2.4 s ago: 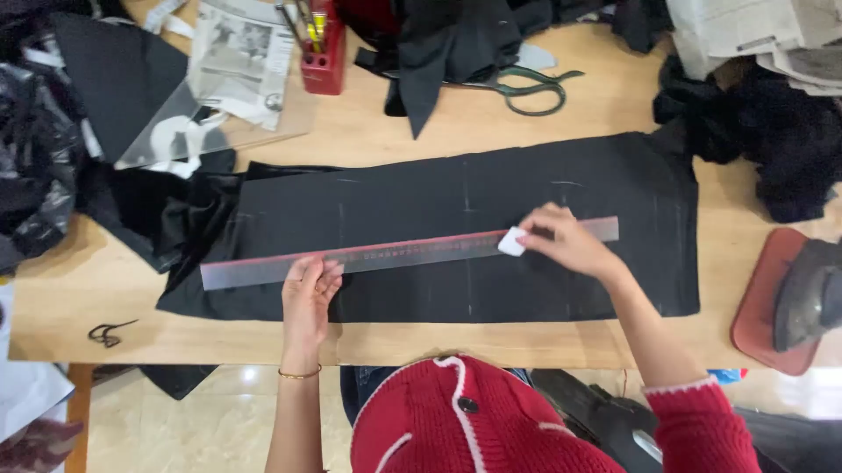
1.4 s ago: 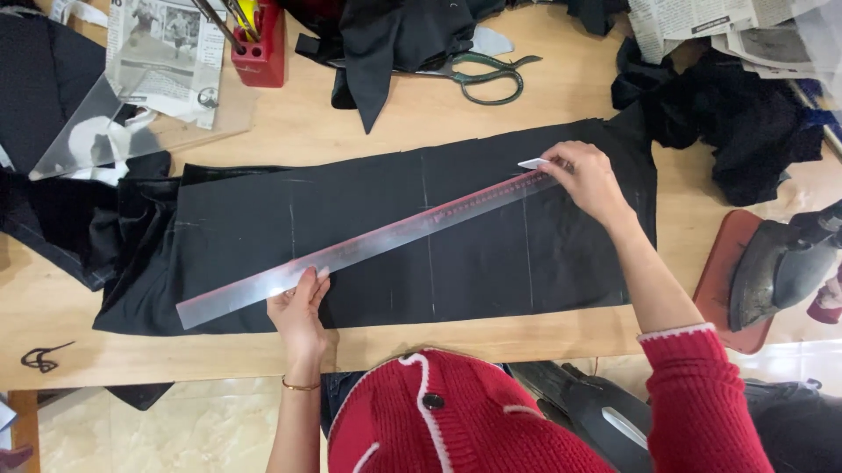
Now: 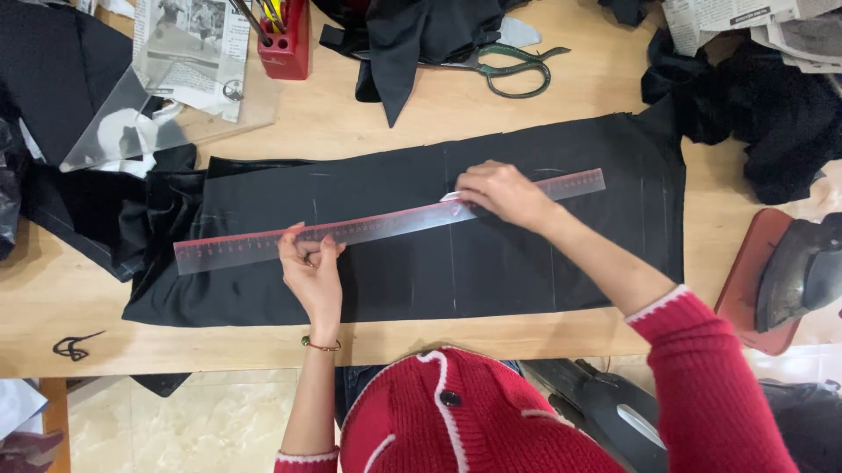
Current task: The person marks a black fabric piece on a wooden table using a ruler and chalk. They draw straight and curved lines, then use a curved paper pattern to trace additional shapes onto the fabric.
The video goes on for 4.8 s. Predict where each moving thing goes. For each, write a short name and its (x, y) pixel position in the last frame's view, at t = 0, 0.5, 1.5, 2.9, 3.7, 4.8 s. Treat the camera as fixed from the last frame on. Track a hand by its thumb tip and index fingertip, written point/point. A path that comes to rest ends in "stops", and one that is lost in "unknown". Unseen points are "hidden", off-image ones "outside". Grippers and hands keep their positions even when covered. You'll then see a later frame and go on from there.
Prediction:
long clear ruler with red edge: (391, 225) (357, 223) (343, 200) (324, 188) (372, 258) (408, 232)
white tailor's chalk: (453, 197) (471, 188) (377, 160) (255, 133) (500, 275) (552, 168)
left hand: (326, 241)/(303, 228) (290, 232)/(265, 220) (275, 195)/(256, 177) (244, 171)/(228, 162) (287, 265)/(274, 262) (341, 257)/(324, 257)
right hand: (456, 194)/(460, 196) (480, 188)/(485, 191) (383, 169)/(389, 164) (265, 138)/(268, 136) (505, 277)/(509, 273) (562, 164)/(566, 167)

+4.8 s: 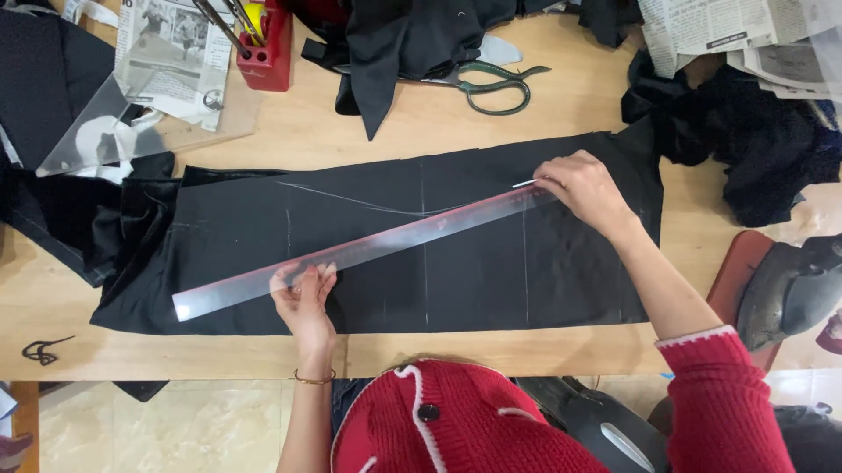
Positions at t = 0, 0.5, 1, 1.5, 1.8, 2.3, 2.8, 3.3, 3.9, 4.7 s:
long clear ruler with red edge: (379, 244) (378, 237) (374, 226) (369, 218) (367, 218) (342, 271) (98, 300) (262, 323) (262, 319) (261, 326)
white tailor's chalk: (525, 184) (486, 196) (432, 209) (402, 208) (359, 200) (429, 303) (322, 380) (335, 278) (292, 185) (288, 187)
left hand: (310, 268)/(293, 267) (306, 257)/(292, 255) (300, 234)/(290, 229) (300, 212)/(289, 207) (300, 203)/(290, 197) (268, 273)/(258, 266) (143, 315)/(173, 297) (258, 301)/(245, 271) (261, 290)/(248, 265) (258, 290)/(247, 265)
right hand: (535, 180)/(538, 184) (492, 195)/(495, 196) (437, 208)/(441, 210) (407, 208)/(416, 215) (365, 201)/(369, 202) (437, 308)/(447, 302) (330, 385)/(340, 369) (340, 286)/(343, 270) (293, 190)/(293, 168) (291, 191)/(289, 172)

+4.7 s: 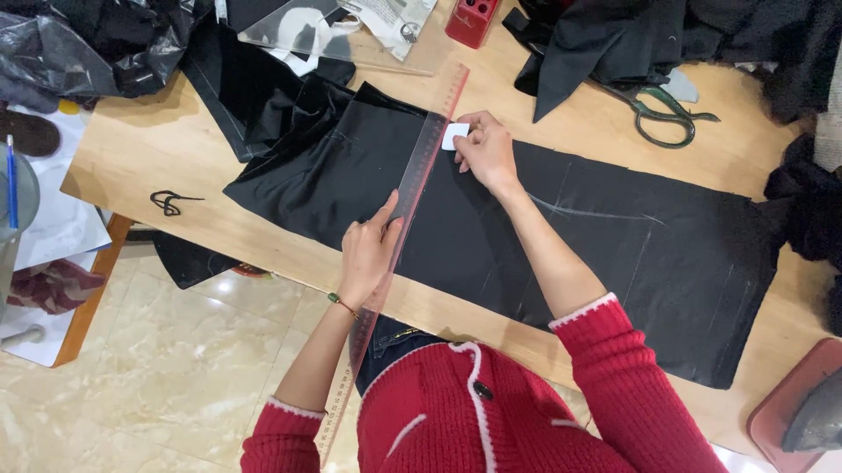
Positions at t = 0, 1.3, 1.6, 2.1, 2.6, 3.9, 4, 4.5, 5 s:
long clear ruler with red edge: (387, 255) (500, 181) (659, 337) (704, 453) (704, 451) (709, 439) stops
white tailor's chalk: (455, 137) (614, 362) (642, 377) (670, 447) (673, 445) (699, 430) (699, 431) (739, 409) (759, 277)
left hand: (399, 220)/(394, 194) (524, 201)/(508, 197) (670, 359)/(668, 354) (710, 350)/(739, 318) (716, 339)/(741, 303) (716, 351)/(736, 301) stops
right hand: (458, 141)/(460, 123) (618, 363)/(616, 360) (652, 384)/(638, 380) (676, 449)/(662, 450) (680, 448)/(667, 450) (705, 427)/(687, 427) (706, 428)/(689, 429) (745, 417)/(740, 421) (767, 274)/(766, 280)

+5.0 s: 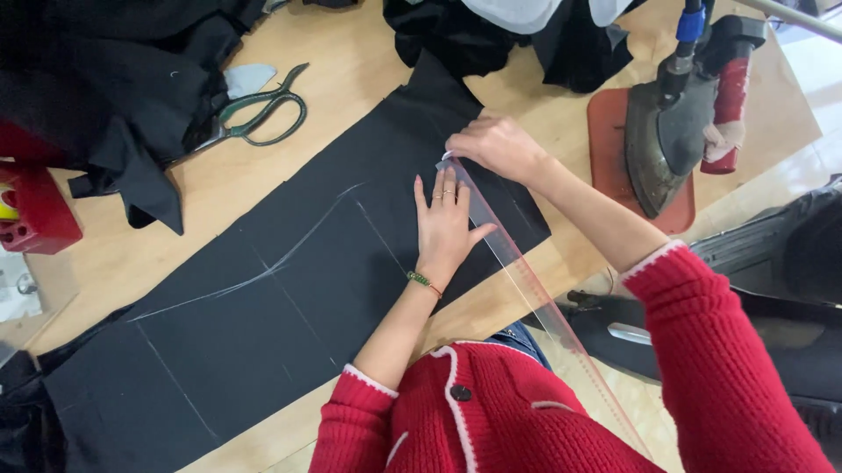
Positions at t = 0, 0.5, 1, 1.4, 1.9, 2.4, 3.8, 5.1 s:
long clear ruler with red edge: (545, 309) (542, 308) (549, 318) (590, 375) (620, 362) (620, 359) (574, 312) (543, 239)
white tailor's chalk: (449, 155) (447, 156) (551, 257) (556, 318) (563, 302) (561, 301) (576, 208) (550, 227)
left hand: (497, 226)/(461, 184) (495, 225)/(460, 185) (501, 239)/(471, 196) (531, 291)/(534, 248) (532, 291)/(530, 241) (535, 291)/(530, 240) (508, 251)/(492, 209) (467, 176)/(432, 133)
right hand: (448, 149)/(458, 150) (449, 148)/(462, 154) (557, 258)/(563, 256) (559, 316)/(555, 320) (562, 301)/(563, 307) (563, 300)/(563, 307) (575, 211)/(586, 211) (552, 230)/(558, 229)

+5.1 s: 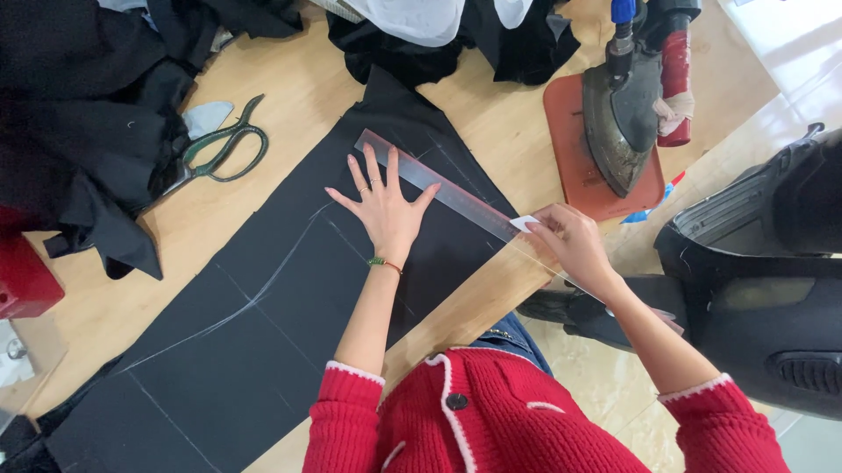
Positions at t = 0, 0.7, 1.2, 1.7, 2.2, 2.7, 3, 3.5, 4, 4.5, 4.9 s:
long clear ruler with red edge: (518, 236) (513, 230) (517, 232) (517, 233) (515, 236) (516, 234) (523, 238) (549, 314) (574, 297) (548, 326) (547, 319)
white tailor's chalk: (524, 223) (506, 212) (544, 240) (507, 198) (470, 184) (393, 91) (537, 220) (561, 331) (577, 309) (552, 337) (549, 332)
left hand: (436, 184)/(394, 148) (440, 194)/(416, 183) (459, 200)/(412, 181) (459, 204)/(417, 172) (456, 200)/(412, 169) (458, 196)/(412, 170) (459, 199)/(415, 172) (483, 259)/(456, 226) (467, 261)/(448, 218) (467, 255)/(443, 214) (462, 235)/(445, 205)
right hand: (525, 226)/(531, 224) (510, 213)/(513, 205) (561, 233)/(546, 233) (510, 200)/(505, 189) (472, 184)/(465, 179) (399, 92)/(403, 80) (545, 217)/(551, 218) (561, 327)/(561, 333) (583, 308)/(583, 309) (553, 337)/(554, 334) (552, 332)/(553, 329)

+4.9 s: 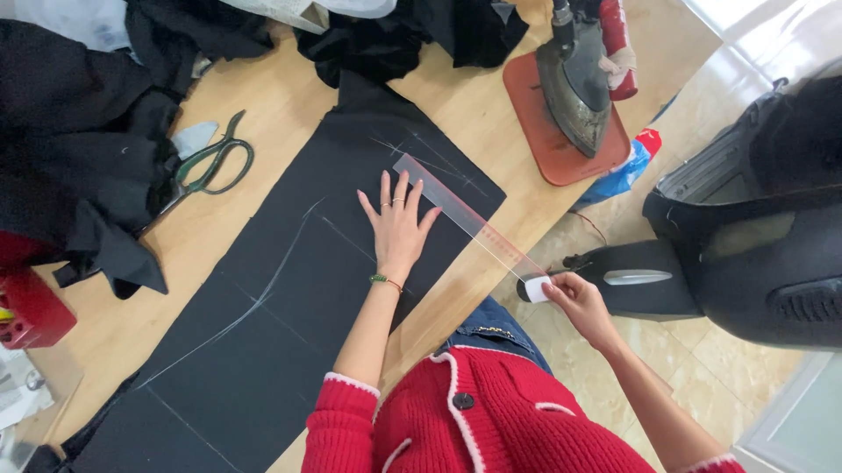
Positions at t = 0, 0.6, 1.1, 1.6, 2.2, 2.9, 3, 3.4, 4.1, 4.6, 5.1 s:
long clear ruler with red edge: (533, 275) (534, 270) (532, 267) (527, 263) (529, 267) (525, 269) (528, 271) (526, 273) (531, 275) (464, 347) (459, 351)
white tailor's chalk: (538, 289) (533, 275) (534, 274) (539, 246) (506, 196) (403, 146) (400, 153) (450, 202) (534, 284) (472, 359) (466, 364)
left hand: (440, 208)/(420, 183) (440, 207)/(421, 182) (439, 205)/(422, 183) (439, 206)/(422, 184) (437, 204)/(423, 183) (450, 203)/(422, 183) (450, 203)/(422, 184) (447, 204)/(418, 185) (446, 208)/(420, 185) (378, 274)/(353, 246) (372, 279)/(351, 252)
right hand: (540, 287)/(541, 286) (534, 273)/(537, 275) (538, 273)/(539, 274) (540, 242)/(544, 239) (508, 195)/(508, 192) (409, 144)/(409, 143) (402, 149)/(398, 149) (447, 119)/(444, 118) (536, 281)/(539, 285) (473, 355)/(474, 355) (465, 363)/(470, 361)

